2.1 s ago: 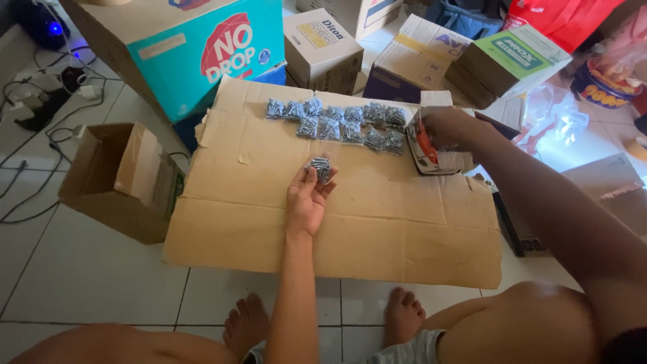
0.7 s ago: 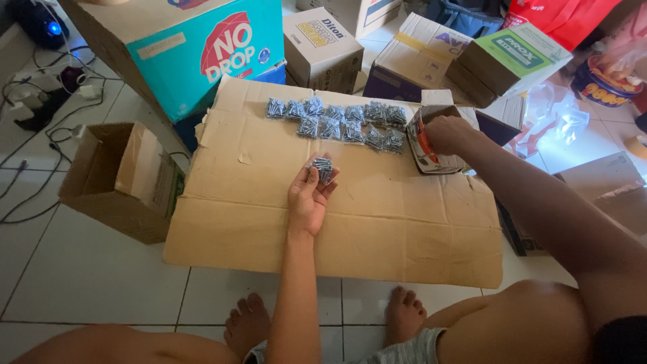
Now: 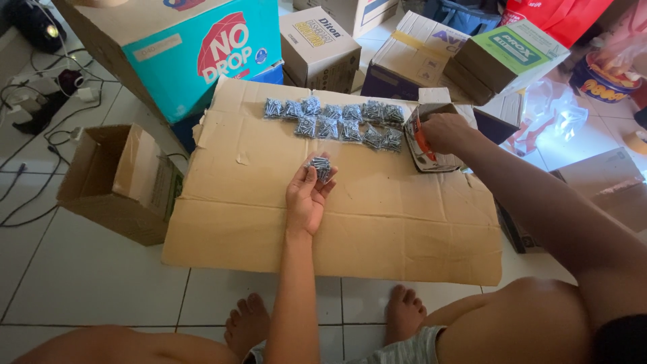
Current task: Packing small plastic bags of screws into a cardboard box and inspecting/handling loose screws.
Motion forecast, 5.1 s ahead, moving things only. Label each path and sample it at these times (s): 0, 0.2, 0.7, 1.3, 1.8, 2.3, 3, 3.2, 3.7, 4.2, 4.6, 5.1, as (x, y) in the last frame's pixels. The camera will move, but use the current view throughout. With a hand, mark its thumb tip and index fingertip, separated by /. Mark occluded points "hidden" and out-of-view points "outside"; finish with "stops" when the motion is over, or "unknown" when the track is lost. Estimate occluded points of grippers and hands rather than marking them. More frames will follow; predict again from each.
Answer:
right hand: (431, 144)/(435, 139) (431, 145)/(434, 140) (434, 144)/(438, 142) (417, 115)/(414, 116) (354, 129)/(346, 122) (341, 135)/(340, 129) (336, 152)/(327, 148) (338, 148)/(334, 146) (330, 145)/(335, 142) (325, 154)/(318, 151) (327, 161)/(315, 157) (321, 151)/(318, 154)

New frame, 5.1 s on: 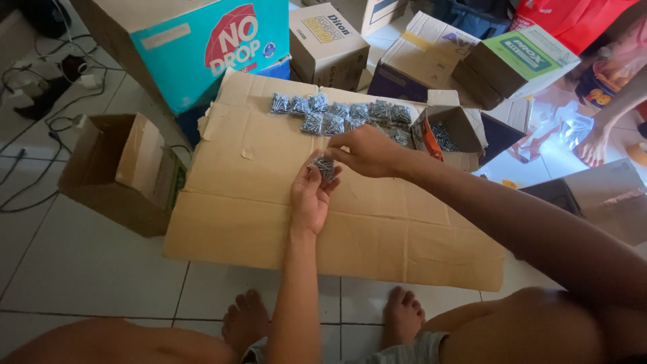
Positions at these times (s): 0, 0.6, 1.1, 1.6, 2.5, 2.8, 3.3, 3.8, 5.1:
small clear plastic bag of screws: (323, 167) (323, 167) (319, 164) (314, 156) (323, 153) (329, 154) (346, 154) (366, 141) (396, 182)
left hand: (314, 168)/(315, 151) (312, 167)/(314, 151) (305, 164)/(308, 148) (301, 157)/(301, 139) (309, 155)/(309, 135) (316, 155)/(316, 134) (332, 153)/(336, 131) (352, 155)/(354, 129) (389, 185)/(376, 159)
right hand: (330, 150)/(326, 153) (345, 132)/(344, 135) (437, 140)/(439, 137) (441, 145)/(443, 144) (441, 121)/(434, 119) (414, 118)/(402, 116) (387, 124)/(378, 117) (391, 114)/(381, 112) (426, 183)/(401, 169)

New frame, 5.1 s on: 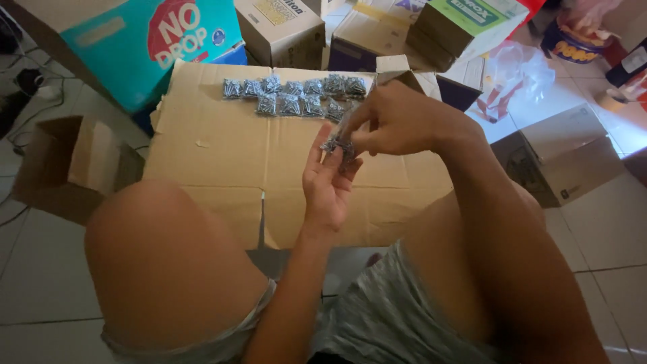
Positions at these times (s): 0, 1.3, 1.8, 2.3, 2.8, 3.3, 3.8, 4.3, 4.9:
small clear plastic bag of screws: (340, 147) (285, 135) (248, 127) (255, 125) (270, 126) (271, 125) (292, 127) (314, 135) (317, 137)
left hand: (337, 152)/(325, 129) (285, 144)/(278, 128) (242, 135)/(231, 119) (248, 132)/(238, 115) (263, 133)/(252, 115) (264, 134)/(253, 114) (292, 141)/(280, 117) (317, 145)/(302, 119) (309, 142)/(305, 118)
right hand: (359, 141)/(337, 133) (349, 73)/(349, 74) (400, 115)/(404, 113) (402, 117)/(407, 107) (402, 106)/(404, 105) (387, 80)/(392, 80) (346, 89)/(342, 79) (352, 123)/(343, 114) (343, 111)/(333, 109)

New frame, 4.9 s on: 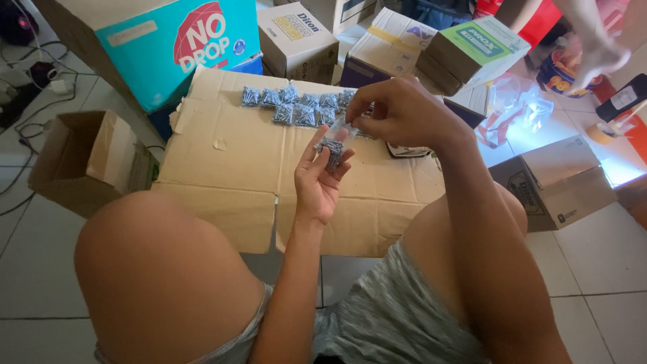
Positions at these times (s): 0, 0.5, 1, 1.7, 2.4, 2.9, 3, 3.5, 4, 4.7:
small clear plastic bag of screws: (333, 146) (332, 150) (330, 151) (331, 150) (335, 147) (333, 148) (332, 149) (331, 149) (289, 129) (272, 125)
left hand: (324, 150)/(320, 127) (322, 152)/(319, 128) (321, 151)/(317, 128) (323, 152)/(315, 129) (325, 152)/(328, 144) (325, 152)/(327, 145) (325, 153)/(327, 145) (323, 153)/(324, 143) (280, 141)/(280, 131) (265, 138)/(263, 123)
right hand: (362, 121)/(352, 119) (340, 137)/(338, 133) (332, 147)/(332, 140) (334, 140)/(327, 133) (340, 119)/(332, 123) (332, 128)/(329, 133) (335, 128)/(329, 132) (336, 118)/(332, 131) (400, 99)/(404, 102) (415, 128)/(415, 127)

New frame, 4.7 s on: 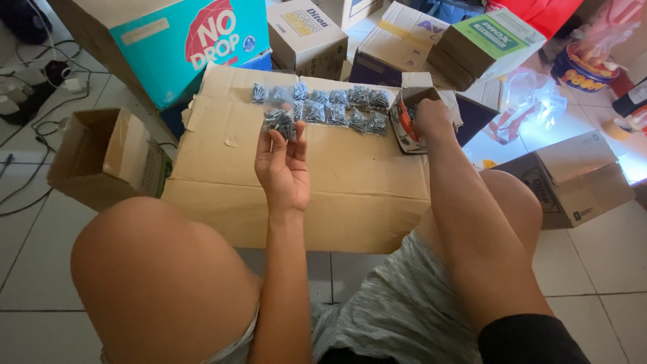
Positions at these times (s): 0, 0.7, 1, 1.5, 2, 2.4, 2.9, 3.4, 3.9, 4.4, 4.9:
small clear plastic bag of screws: (280, 119) (333, 134) (339, 137) (340, 138) (339, 139) (339, 141) (337, 142) (340, 143) (339, 144) (337, 144) (338, 139)
left hand: (273, 132)/(271, 118) (328, 148)/(323, 124) (333, 150)/(330, 127) (336, 150)/(331, 128) (339, 151)/(330, 129) (338, 151)/(326, 130) (332, 150)/(326, 131) (336, 150)/(328, 129) (328, 147)/(326, 129) stops
right hand: (423, 123)/(424, 122) (382, 80)/(386, 75) (387, 98)/(378, 89) (372, 118)/(370, 108) (352, 115)/(366, 119) (345, 112)/(353, 131) (359, 133)/(345, 127) (356, 136)/(349, 129) (343, 134)/(336, 125) (344, 118)/(342, 123) (356, 102)/(361, 96)

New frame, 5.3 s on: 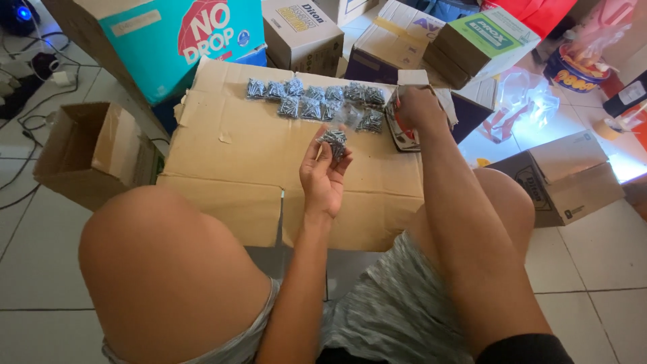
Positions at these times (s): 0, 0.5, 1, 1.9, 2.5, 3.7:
small clear plastic bag of screws: (337, 139) (335, 140) (336, 138) (344, 139) (350, 143) (345, 146)
left hand: (324, 142)/(321, 126) (324, 144)/(321, 127) (324, 144)/(322, 126) (341, 152)/(336, 128) (345, 151)/(343, 127) (333, 146)/(334, 127)
right hand: (403, 111)/(404, 108) (412, 126)/(416, 124) (412, 120)/(417, 118) (393, 85)/(392, 77) (390, 128)/(375, 128) (365, 139)/(350, 135)

